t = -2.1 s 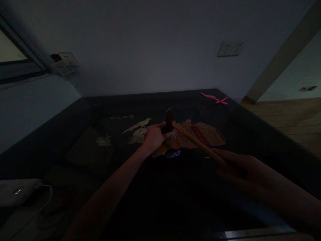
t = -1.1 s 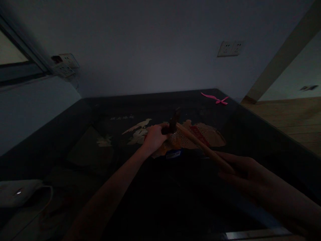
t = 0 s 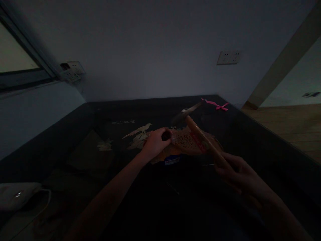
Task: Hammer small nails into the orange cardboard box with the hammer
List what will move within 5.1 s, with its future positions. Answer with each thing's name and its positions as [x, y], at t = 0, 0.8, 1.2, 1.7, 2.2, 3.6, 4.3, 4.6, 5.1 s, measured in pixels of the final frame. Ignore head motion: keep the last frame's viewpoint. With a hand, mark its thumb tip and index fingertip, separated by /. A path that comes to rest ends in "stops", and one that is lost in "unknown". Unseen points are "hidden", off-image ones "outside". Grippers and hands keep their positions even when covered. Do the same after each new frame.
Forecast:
hammer with wooden handle: [202, 137] [201, 144] [200, 143] [202, 140] [205, 139] [207, 139] [208, 133] [207, 135] [205, 139]
small metal nail: [176, 191] [176, 191] [179, 187] [183, 181] [178, 149] [177, 135] [174, 137] stops
left hand: [172, 139]/[173, 136] [176, 189]/[180, 189] [171, 182]/[172, 184] [175, 179]/[177, 181] [175, 145]/[177, 143] [174, 136]/[176, 135] [173, 138]/[174, 137] stops
right hand: [216, 170]/[208, 155] [211, 172]/[201, 159] [210, 172]/[200, 160] [212, 171]/[203, 159] [215, 167]/[208, 160] [214, 165]/[205, 155] [234, 175]/[221, 153] unknown

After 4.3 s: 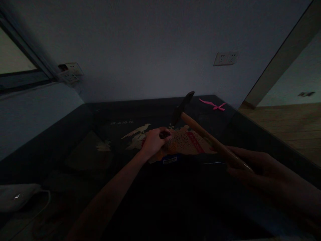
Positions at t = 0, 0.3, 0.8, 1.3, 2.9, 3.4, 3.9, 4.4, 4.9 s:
hammer with wooden handle: [203, 132] [201, 134] [200, 138] [195, 143] [193, 146] [194, 144] [196, 142] [195, 142] [206, 138]

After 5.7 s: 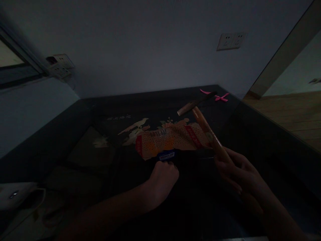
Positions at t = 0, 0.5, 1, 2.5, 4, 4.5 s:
hammer with wooden handle: [207, 130] [207, 131] [206, 132] [203, 131] [197, 129] [195, 137]
small metal nail: [181, 181] [185, 182] [180, 150] [172, 126] [169, 131] [169, 132]
left hand: [169, 176]/[171, 178] [178, 180]/[180, 183] [173, 146]/[168, 146] [169, 128]/[171, 127] [169, 132]/[170, 131] [169, 132]/[170, 130]
right hand: [215, 161]/[207, 148] [213, 160]/[206, 148] [213, 160]/[205, 147] [211, 161]/[204, 149] [221, 179]/[210, 150] [213, 175]/[202, 151]

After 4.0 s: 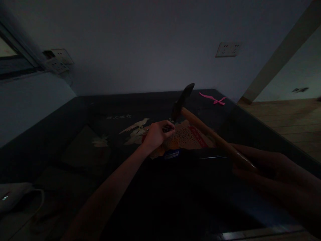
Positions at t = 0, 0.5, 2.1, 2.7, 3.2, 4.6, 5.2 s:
hammer with wooden handle: [205, 129] [202, 136] [201, 134] [200, 135] [199, 138] [201, 137] [202, 132]
right hand: [230, 173]/[217, 148] [222, 170]/[208, 150] [223, 169]/[211, 152] [220, 168]/[207, 150] [218, 169]/[205, 150] [220, 170]/[209, 150] [221, 169]/[211, 149]

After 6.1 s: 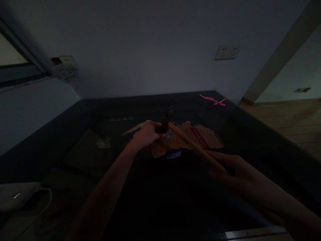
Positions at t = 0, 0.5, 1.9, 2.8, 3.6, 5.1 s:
hammer with wooden handle: [189, 140] [187, 141] [201, 138] [197, 138] [196, 139] [203, 134]
left hand: [164, 136]/[167, 133] [164, 135]/[166, 133] [171, 134]/[172, 132] stops
right hand: [209, 169]/[199, 153] [204, 169]/[193, 153] [217, 169]/[207, 151] [217, 169]/[206, 158] [218, 169]/[203, 154] [222, 166]/[212, 151]

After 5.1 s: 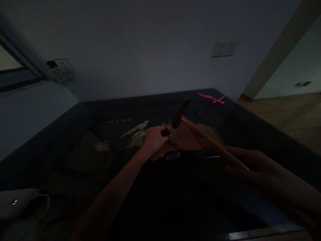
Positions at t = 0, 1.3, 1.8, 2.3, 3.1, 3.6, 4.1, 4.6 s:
hammer with wooden handle: [202, 134] [316, 183] [279, 179] [233, 161] [209, 148] [207, 143] [206, 140] [209, 139]
orange cardboard box: [175, 146] [177, 142] [181, 138] [203, 120] [211, 117] [206, 119] stops
left hand: [170, 135]/[171, 135] [170, 156]/[166, 119] [174, 148]/[171, 118] [200, 128]/[198, 100] [209, 117]/[203, 94] [170, 155]/[171, 156] [173, 178]/[168, 182] [174, 184]/[167, 186]
right hand: [222, 166]/[212, 150] [319, 217]/[278, 188] [288, 190]/[273, 177] [232, 164]/[226, 159] [206, 151]/[205, 147] [205, 145]/[203, 141] [205, 143]/[203, 139] [206, 141]/[201, 138]

